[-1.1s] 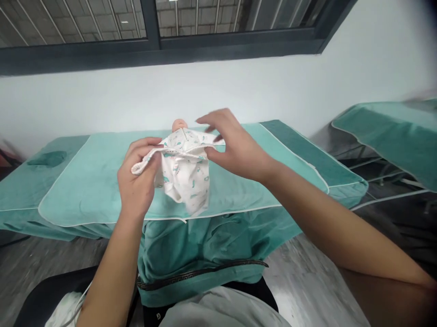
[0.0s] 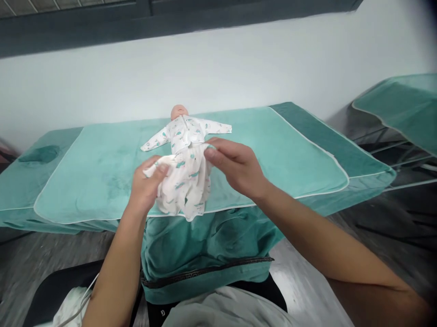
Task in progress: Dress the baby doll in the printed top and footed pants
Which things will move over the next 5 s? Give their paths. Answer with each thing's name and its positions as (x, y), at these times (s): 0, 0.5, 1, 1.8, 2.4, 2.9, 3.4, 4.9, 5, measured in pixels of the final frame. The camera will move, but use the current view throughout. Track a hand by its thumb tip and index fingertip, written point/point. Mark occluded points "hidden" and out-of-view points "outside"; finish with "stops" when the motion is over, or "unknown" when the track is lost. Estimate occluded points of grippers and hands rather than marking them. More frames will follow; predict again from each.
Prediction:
white printed baby pants: (183, 182) (186, 191) (192, 196) (206, 184) (209, 178) (207, 169) (205, 163) (197, 158) (200, 157)
left hand: (171, 166)/(171, 169) (169, 157)/(176, 159) (188, 172)/(189, 167) (200, 174)/(198, 173) (211, 166)/(209, 159) (204, 149)/(206, 146) (199, 144)/(201, 139) (192, 138)/(192, 147) (199, 147)/(197, 151)
right hand: (202, 151)/(204, 164) (189, 190)/(196, 194) (193, 186)/(190, 189) (213, 169)/(210, 171) (215, 158)/(212, 158) (213, 149)/(209, 148) (212, 145)/(209, 142) (197, 144)/(198, 146) (198, 138)/(199, 142)

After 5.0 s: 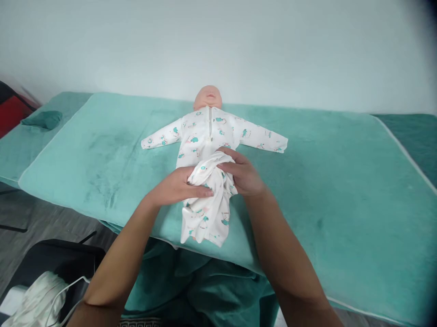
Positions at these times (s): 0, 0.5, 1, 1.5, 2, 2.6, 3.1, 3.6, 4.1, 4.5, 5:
white printed baby pants: (208, 200) (202, 206) (209, 237) (205, 235) (201, 236) (200, 228) (201, 228) (201, 228) (202, 235) (200, 227) (194, 221)
left hand: (212, 183)/(208, 182) (192, 177)/(196, 177) (187, 246)/(191, 230) (183, 235)/(186, 221) (174, 223)/(182, 209) (178, 202)/(183, 198) (183, 223)/(178, 208) (182, 211)/(184, 202) (192, 244)/(187, 207) (178, 210)/(178, 203) (172, 192)/(171, 191)
right hand: (215, 166)/(217, 167) (201, 191)/(194, 183) (202, 202)/(196, 198) (204, 200)/(198, 200) (199, 219)/(205, 205) (203, 224)/(198, 204) (203, 218)/(198, 205) (206, 226)/(192, 209) (203, 226)/(191, 218) (201, 207)/(198, 205) (190, 207)/(186, 195)

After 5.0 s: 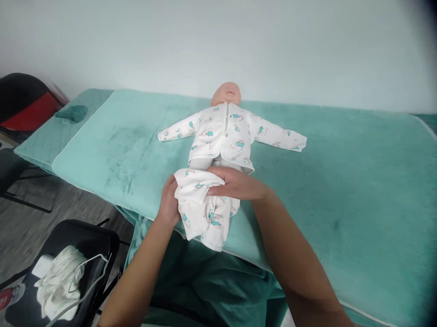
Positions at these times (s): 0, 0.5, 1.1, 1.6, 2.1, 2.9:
left hand: (186, 179)/(185, 179) (181, 182)/(178, 186) (192, 189)/(185, 197) (189, 164)/(186, 173) (188, 202)/(181, 213) (185, 166)/(184, 171)
right hand: (204, 192)/(199, 183) (209, 194)/(195, 180) (214, 175)/(208, 171) (205, 179)/(195, 165) (203, 185)/(196, 174) (203, 182)/(195, 167)

